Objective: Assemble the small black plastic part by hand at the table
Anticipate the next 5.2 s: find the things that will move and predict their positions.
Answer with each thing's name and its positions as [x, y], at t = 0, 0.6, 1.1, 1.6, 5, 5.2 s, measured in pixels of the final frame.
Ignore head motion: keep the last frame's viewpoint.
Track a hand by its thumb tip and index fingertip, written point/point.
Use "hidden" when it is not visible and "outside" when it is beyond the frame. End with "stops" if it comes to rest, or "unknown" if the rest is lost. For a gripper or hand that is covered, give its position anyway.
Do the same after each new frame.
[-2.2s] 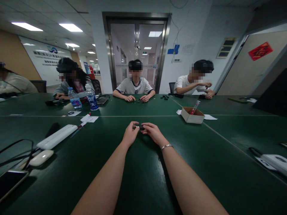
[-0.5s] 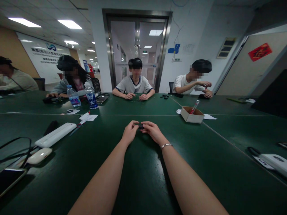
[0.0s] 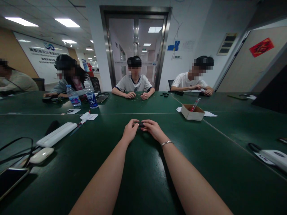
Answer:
small black plastic part with metal end: [141, 124] [140, 124] [141, 124] [140, 126] [146, 129] [140, 124]
left hand: [137, 123]/[139, 122] [137, 122]/[140, 123] [137, 123]/[139, 122] [138, 122]/[138, 123] [147, 127]/[147, 122] [139, 120]/[137, 119]
right hand: [142, 124]/[142, 122] [142, 124]/[142, 122] [142, 124]/[142, 122] [141, 127]/[140, 123] [173, 135]/[171, 130] [143, 122]/[142, 123]

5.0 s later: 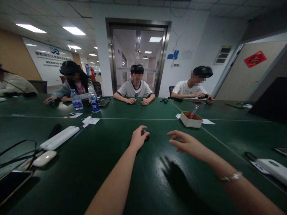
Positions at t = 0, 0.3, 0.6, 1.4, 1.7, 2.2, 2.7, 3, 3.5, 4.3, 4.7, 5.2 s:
small black plastic part with metal end: [146, 134] [141, 130] [143, 128] stops
left hand: [148, 133]/[148, 128] [140, 126]/[138, 124] [142, 125]/[142, 124] [140, 126]/[140, 126] [140, 125]/[140, 127] [142, 127]/[142, 126] stops
right hand: [172, 142]/[171, 136] [144, 128]/[142, 128] [143, 127]/[145, 125] [144, 129]/[146, 126] [143, 130]/[145, 127] [145, 126]/[146, 127] stops

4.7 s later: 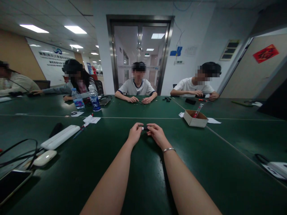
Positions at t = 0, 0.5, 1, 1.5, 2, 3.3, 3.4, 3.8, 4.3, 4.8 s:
left hand: [141, 127]/[143, 126] [141, 127]/[144, 126] [142, 128]/[143, 126] [143, 127]/[143, 126] [141, 126]/[141, 125] [142, 129]/[143, 129] [142, 129]/[143, 131] [143, 130]/[144, 130] [145, 131]/[144, 131] [143, 128]/[143, 136]
right hand: [147, 128]/[147, 126] [147, 127]/[147, 125] [147, 125]/[147, 126] [147, 126]/[147, 124] [146, 130]/[149, 121] [146, 133]/[146, 128] [147, 133]/[146, 128] [147, 134]/[147, 129] [147, 130]/[147, 128] [147, 131]/[147, 128]

